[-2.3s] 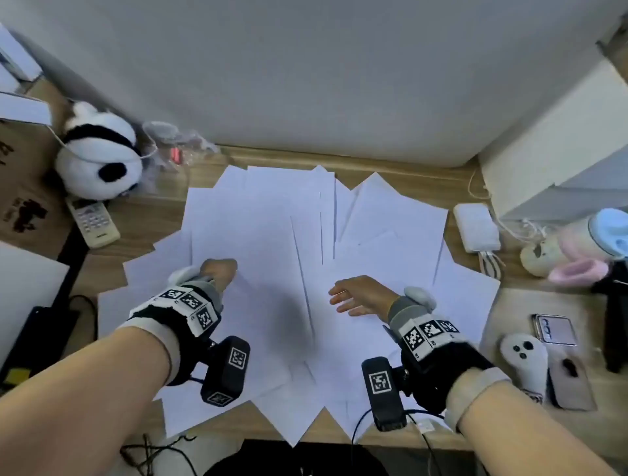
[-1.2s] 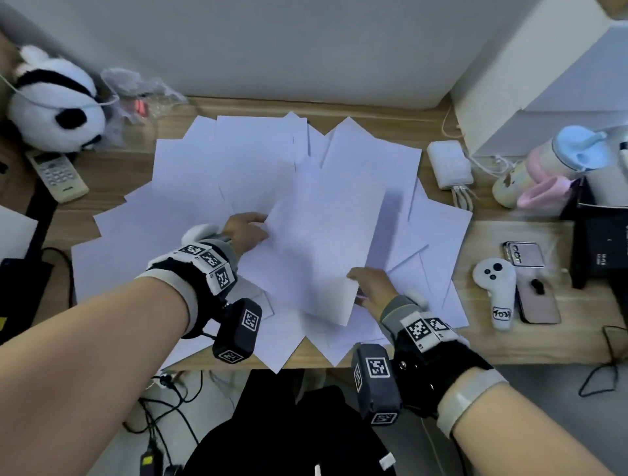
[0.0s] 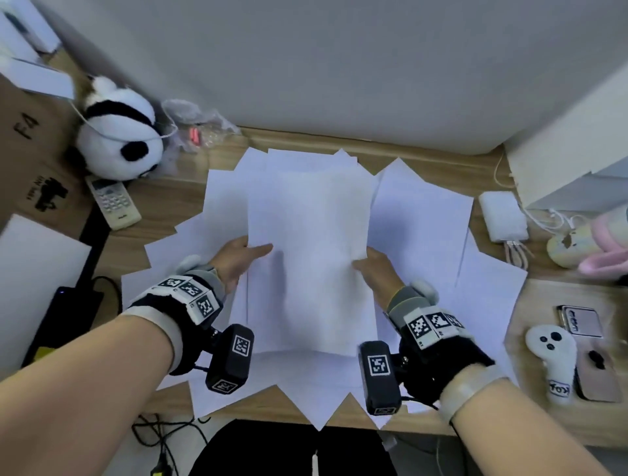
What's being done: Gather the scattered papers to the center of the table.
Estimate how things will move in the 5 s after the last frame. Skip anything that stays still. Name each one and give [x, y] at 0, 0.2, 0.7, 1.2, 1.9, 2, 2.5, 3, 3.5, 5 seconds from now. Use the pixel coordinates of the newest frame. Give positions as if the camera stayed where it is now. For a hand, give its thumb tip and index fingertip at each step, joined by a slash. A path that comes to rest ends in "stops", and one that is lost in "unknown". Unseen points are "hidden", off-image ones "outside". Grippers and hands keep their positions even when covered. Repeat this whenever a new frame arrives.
stack of white paper: [310, 260] [266, 250] [246, 265] [285, 246] [279, 264] [279, 269] [278, 286] [326, 268] [344, 267] [317, 266]
left hand: [274, 240]/[270, 238] [223, 254]/[222, 245] [202, 272]/[199, 271] [237, 250]/[239, 244] [229, 264]/[227, 261] [228, 262]/[229, 258] [228, 278]/[222, 273] [275, 250]/[275, 245] [296, 246]/[290, 229] [284, 260]/[278, 261]
right hand: [352, 262]/[343, 251] [326, 250]/[315, 266] [289, 303]/[286, 305] [366, 280]/[362, 286] [351, 297]/[346, 295] [366, 288]/[359, 285] [342, 315]/[352, 311] [419, 227]/[411, 234] [405, 218]/[400, 211] [356, 262]/[362, 270]

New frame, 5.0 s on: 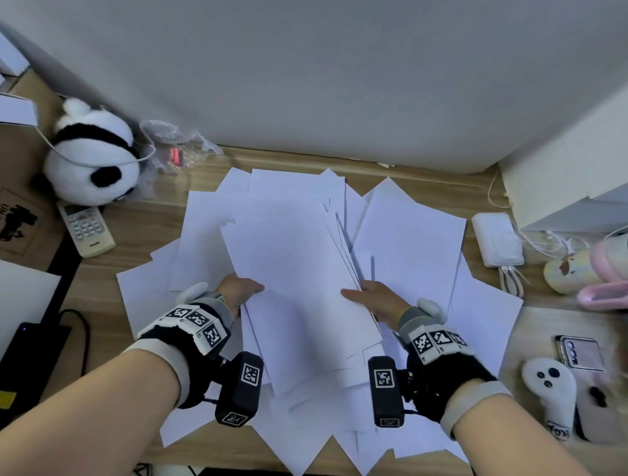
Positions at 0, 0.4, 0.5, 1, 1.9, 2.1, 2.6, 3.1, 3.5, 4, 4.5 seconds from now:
stack of white paper: [299, 294] [358, 257] [365, 255] [352, 278] [320, 280] [333, 278] [323, 282] [332, 291] [315, 308] [347, 186] [341, 223]
white paper sheet: [208, 236] [244, 242] [244, 242] [243, 242] hidden hidden hidden hidden hidden hidden hidden
left hand: [263, 289]/[258, 288] [212, 261]/[217, 259] unknown
right hand: [339, 292]/[347, 298] [401, 277]/[406, 265] [407, 278]/[410, 267] [398, 291]/[403, 281] [367, 286]/[364, 282] [378, 292]/[376, 284] [371, 292]/[368, 277] [383, 302]/[377, 290] [356, 314]/[359, 306] [372, 241]/[374, 229] [364, 248]/[373, 236]

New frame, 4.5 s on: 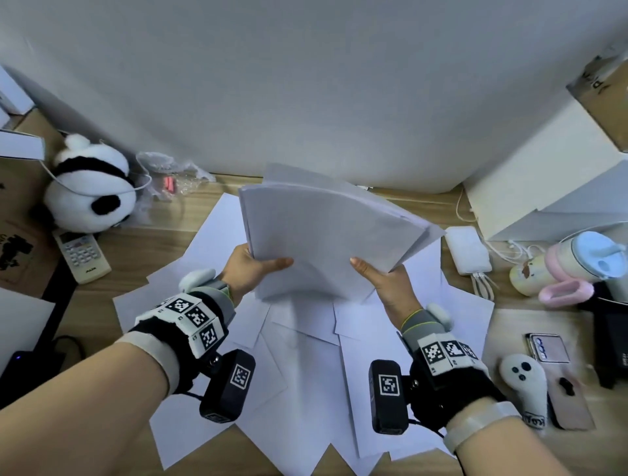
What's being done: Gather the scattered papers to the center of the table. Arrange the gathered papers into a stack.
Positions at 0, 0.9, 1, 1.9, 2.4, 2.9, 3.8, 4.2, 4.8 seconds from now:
stack of white paper: [329, 238] [319, 236] [322, 228] [293, 297] [312, 294] [305, 311] [299, 320] [278, 307] [293, 311]
white paper sheet: [422, 270] [422, 270] [422, 270] [397, 280] [415, 328] [435, 290] hidden hidden hidden
white paper sheet: hidden hidden hidden hidden hidden hidden [391, 295] [372, 317] [406, 263]
left hand: [292, 262]/[287, 246] [276, 258]/[276, 255] [276, 252]/[280, 249] [248, 303]/[250, 301] [268, 302]/[270, 298] [253, 315]/[256, 312] [260, 318]/[252, 311] [240, 310]/[230, 307] [262, 319]/[249, 315]
right hand: [351, 260]/[358, 249] [354, 264]/[351, 256] [360, 262]/[354, 258] [434, 305]/[431, 307] [441, 350]/[442, 351] [487, 303]/[483, 296] [365, 313]/[357, 310] [402, 309]/[407, 323] [459, 271]/[452, 261]

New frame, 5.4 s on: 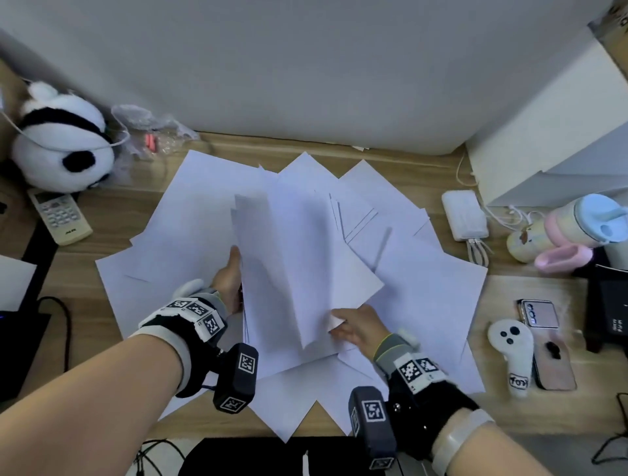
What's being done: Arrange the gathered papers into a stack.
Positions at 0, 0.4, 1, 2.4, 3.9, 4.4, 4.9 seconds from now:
stack of white paper: [285, 285] [291, 277] [287, 276] [312, 275] [337, 283] [332, 284] [328, 286]
white paper sheet: [314, 260] [293, 267] hidden hidden hidden hidden hidden
white paper sheet: [132, 294] [132, 294] [132, 294] [132, 294] [132, 294] [132, 294] [200, 269]
left hand: [239, 242]/[259, 266] [256, 281]/[255, 266] [249, 277]/[247, 267] [270, 273]/[277, 263] [350, 286]/[356, 289] [236, 277]/[193, 273] unknown
right hand: [331, 314]/[330, 307] [324, 301]/[329, 309] [367, 286]/[397, 273] [350, 275]/[348, 271] [366, 289]/[368, 286] [375, 296]/[376, 283] [372, 293]/[371, 279]

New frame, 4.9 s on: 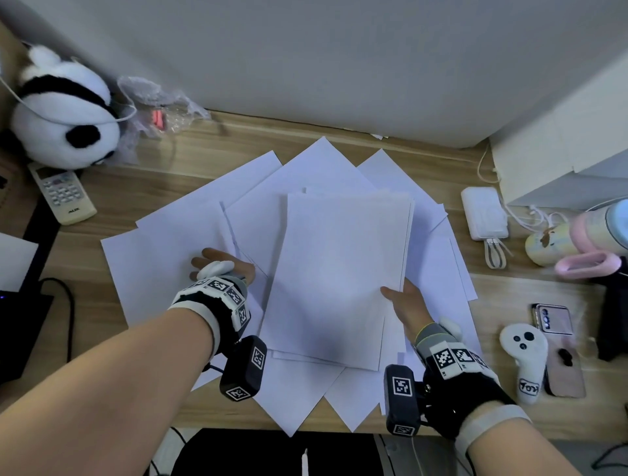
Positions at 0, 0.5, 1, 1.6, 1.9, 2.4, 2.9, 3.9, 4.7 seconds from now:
stack of white paper: [339, 280] [341, 280] [347, 278] [386, 289] [378, 292] [372, 290] [367, 290] [359, 285] [361, 279]
white paper sheet: [208, 255] [295, 234] hidden hidden hidden hidden hidden hidden hidden
white paper sheet: [275, 201] [275, 201] [275, 201] [275, 201] [275, 201] [300, 209] [296, 204] [358, 269] hidden
white paper sheet: hidden hidden [313, 348] [313, 348] [313, 348] [313, 348] [313, 348] [313, 348] [276, 336]
right hand: [384, 290]/[383, 275] [381, 292]/[377, 276] [389, 256]/[377, 271] [431, 305]/[432, 292] [426, 312]/[425, 300] [423, 311]/[422, 298] [416, 309]/[413, 296] [398, 310]/[400, 297] [415, 295]/[409, 280]

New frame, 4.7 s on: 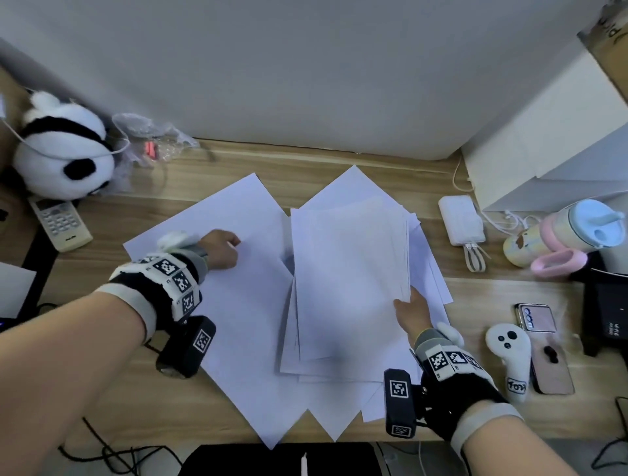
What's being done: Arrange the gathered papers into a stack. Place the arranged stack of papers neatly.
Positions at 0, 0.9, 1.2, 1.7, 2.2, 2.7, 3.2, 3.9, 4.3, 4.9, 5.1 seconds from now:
stack of white paper: [348, 290] [346, 300] [336, 305] [318, 303] [322, 257] [334, 222] [332, 216] [328, 215] [328, 216] [268, 245] [261, 290]
white paper sheet: [250, 334] [329, 295] [326, 302] hidden hidden hidden hidden hidden hidden hidden hidden
left hand: [228, 256]/[237, 249] [314, 226]/[331, 233] [309, 219]/[315, 206] [264, 278]/[266, 284] [292, 264]/[290, 253] [296, 234]/[291, 216] [295, 233]/[293, 214] [298, 236]/[292, 221] [294, 237]/[290, 221] [235, 256]/[229, 251] [229, 290]/[217, 292]
right hand: [400, 301]/[394, 287] [374, 312]/[368, 299] [383, 286]/[374, 294] [361, 285]/[370, 286] [366, 272]/[366, 256] [364, 243]/[373, 229] [360, 236]/[370, 224] [413, 158]/[419, 153] [383, 188]/[389, 188] [359, 302]/[369, 292] [353, 310]/[361, 301]

